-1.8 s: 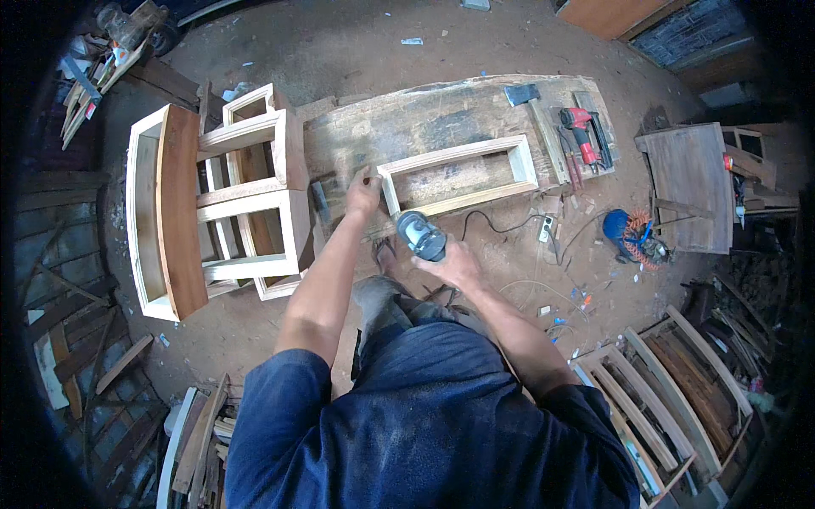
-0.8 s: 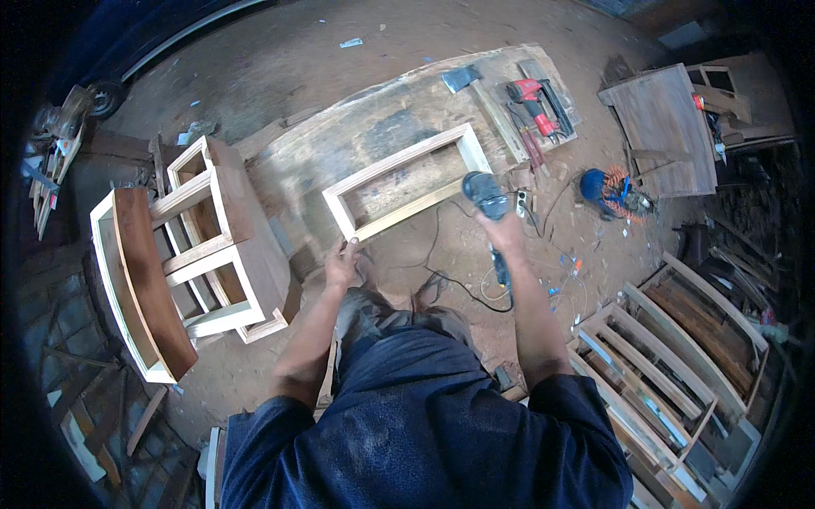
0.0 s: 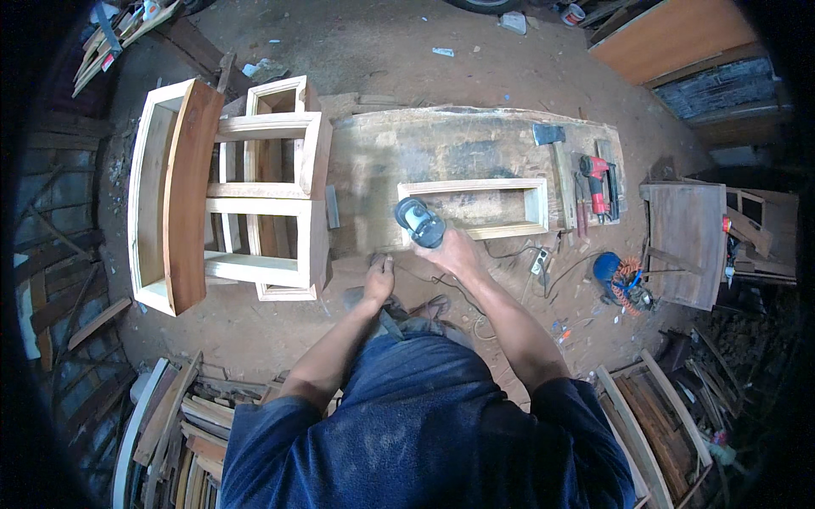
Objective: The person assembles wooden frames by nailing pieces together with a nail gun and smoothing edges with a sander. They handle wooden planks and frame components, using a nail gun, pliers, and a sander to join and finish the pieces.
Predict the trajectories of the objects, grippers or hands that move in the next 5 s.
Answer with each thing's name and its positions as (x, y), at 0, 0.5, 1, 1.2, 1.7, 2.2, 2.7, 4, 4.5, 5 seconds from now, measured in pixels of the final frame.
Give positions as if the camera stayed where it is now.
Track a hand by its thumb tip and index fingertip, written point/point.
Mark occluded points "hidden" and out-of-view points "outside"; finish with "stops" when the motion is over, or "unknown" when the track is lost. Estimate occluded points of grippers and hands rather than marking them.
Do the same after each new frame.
angle grinder sander: (433, 235) (453, 210) (511, 212) (534, 212) (562, 227) (441, 221) (469, 160) (541, 243) (582, 275) (552, 304)
small rectangular wooden frame: (474, 209) (476, 207) (483, 206) (482, 210) (486, 199) (477, 196) (477, 196) (452, 184) (466, 187) (477, 213)
left hand: (392, 257)/(390, 254) (404, 243)/(402, 236) (395, 242)/(394, 244) (392, 240)/(389, 240) (404, 219)/(388, 213) (377, 296)/(369, 294) (411, 267)/(403, 270) (423, 192)/(399, 189) (440, 219)/(435, 196) (477, 197)/(455, 193)
right hand: (417, 248)/(437, 241) (432, 216)/(454, 219) (494, 210)/(506, 211) (520, 206)/(530, 204) (545, 220)/(552, 217) (439, 244)/(443, 217) (451, 167)/(461, 152) (531, 258)/(540, 237) (574, 267)/(576, 264) (561, 288)/(546, 296)

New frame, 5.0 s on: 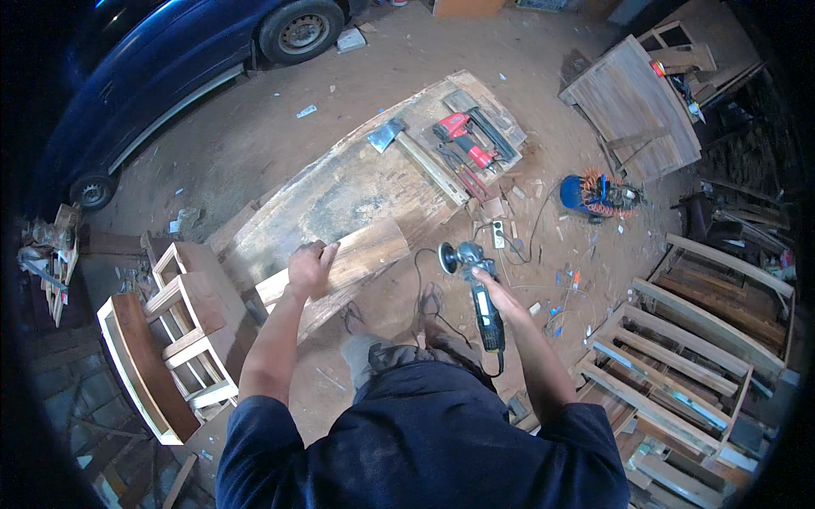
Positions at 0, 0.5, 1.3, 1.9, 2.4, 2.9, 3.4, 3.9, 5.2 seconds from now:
angle grinder sander: (480, 290) (455, 261) (306, 260) (298, 270) stops
red-handled pliers: (461, 173) (461, 173) (461, 173) (454, 166) (455, 193) (425, 207) (415, 210) (412, 232) (525, 359)
left hand: (336, 247)/(325, 253) (338, 246)/(332, 237) (325, 268)/(306, 264) (316, 269)/(295, 276) (326, 270)/(295, 276) (327, 270)/(303, 278) (329, 269)/(303, 278) (328, 269)/(304, 279) (312, 275)/(306, 274)
right hand: (476, 271)/(473, 284) (449, 231)/(445, 259) (447, 188)/(452, 184) (451, 183)/(451, 175) (457, 210)/(457, 207) (432, 208)/(418, 192) (423, 205)/(419, 196) (419, 236)/(421, 227) (527, 350)/(516, 353)

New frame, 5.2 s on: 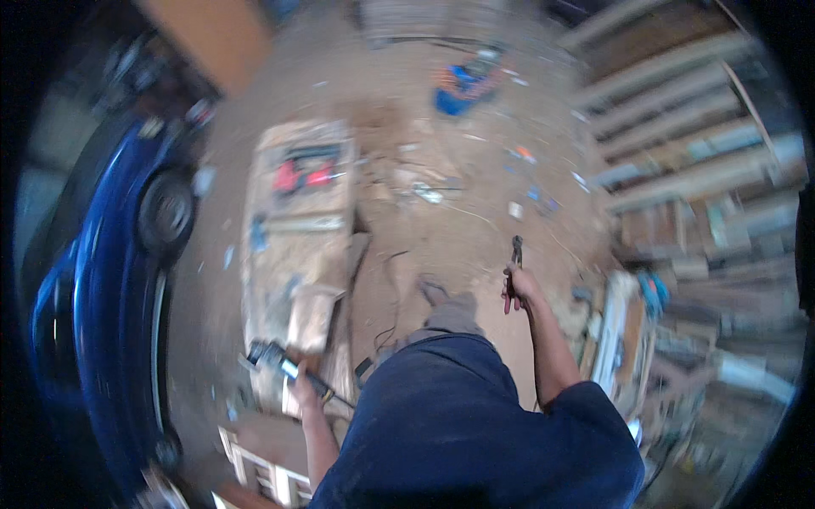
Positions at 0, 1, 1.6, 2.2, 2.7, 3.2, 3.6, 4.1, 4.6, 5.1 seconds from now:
angle grinder sander: (290, 369) (308, 283) (381, 267) (354, 263) (365, 249) (363, 269) (332, 291) (404, 268) (433, 264) (436, 257)
small rectangular wooden frame: (309, 331) (309, 331) (311, 348) (312, 345) (310, 347) (304, 327) (304, 337) (317, 346) (287, 332) (275, 333)
red-handled pliers: (513, 272) (302, 198) stops
left hand: (303, 364)/(301, 366) (362, 309)/(306, 305) (305, 325)/(282, 328) (311, 327)/(288, 330) (332, 339)/(286, 325) (312, 366)/(265, 349) (319, 372)/(269, 354) (291, 344)/(278, 322) (246, 323)/(256, 322) (293, 320)/(251, 316)
right hand: (508, 264)/(503, 273) (307, 266)/(308, 287) (355, 259)/(373, 272) (325, 257)/(345, 270) (345, 233)/(354, 250) (342, 274)/(348, 259) (311, 305)/(316, 279) (383, 268)/(389, 259) (411, 258)/(422, 254) (417, 249)/(426, 246)

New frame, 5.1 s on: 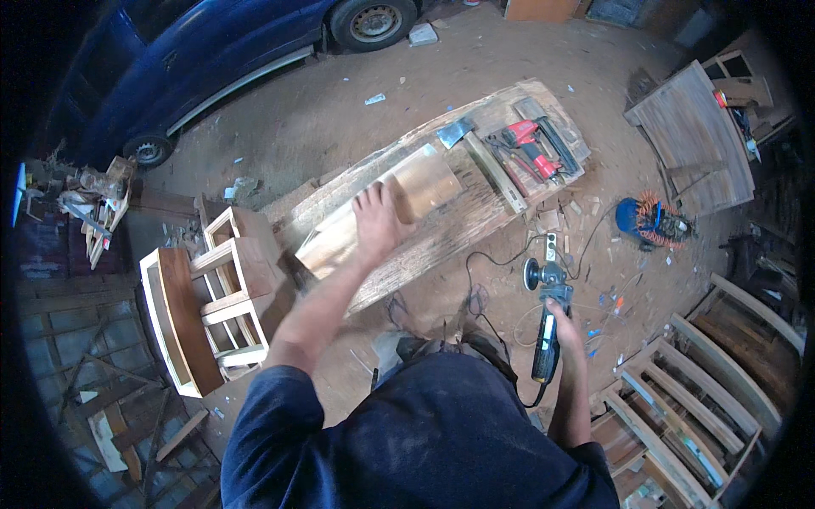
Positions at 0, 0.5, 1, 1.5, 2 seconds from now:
angle grinder sander: (550, 318) (557, 335) (550, 335) (527, 265) (480, 219)
small rectangular wooden frame: (378, 213) (398, 226) (396, 225) (398, 240) (396, 240)
left hand: (408, 225)/(383, 182) (385, 276)/(407, 250) (394, 254)/(389, 236) (381, 237)/(372, 239) (381, 236)/(372, 239)
right hand: (551, 301)/(550, 303) (555, 321)/(560, 318) (548, 322)/(549, 322) (510, 259)/(531, 244) (461, 224)/(492, 205)

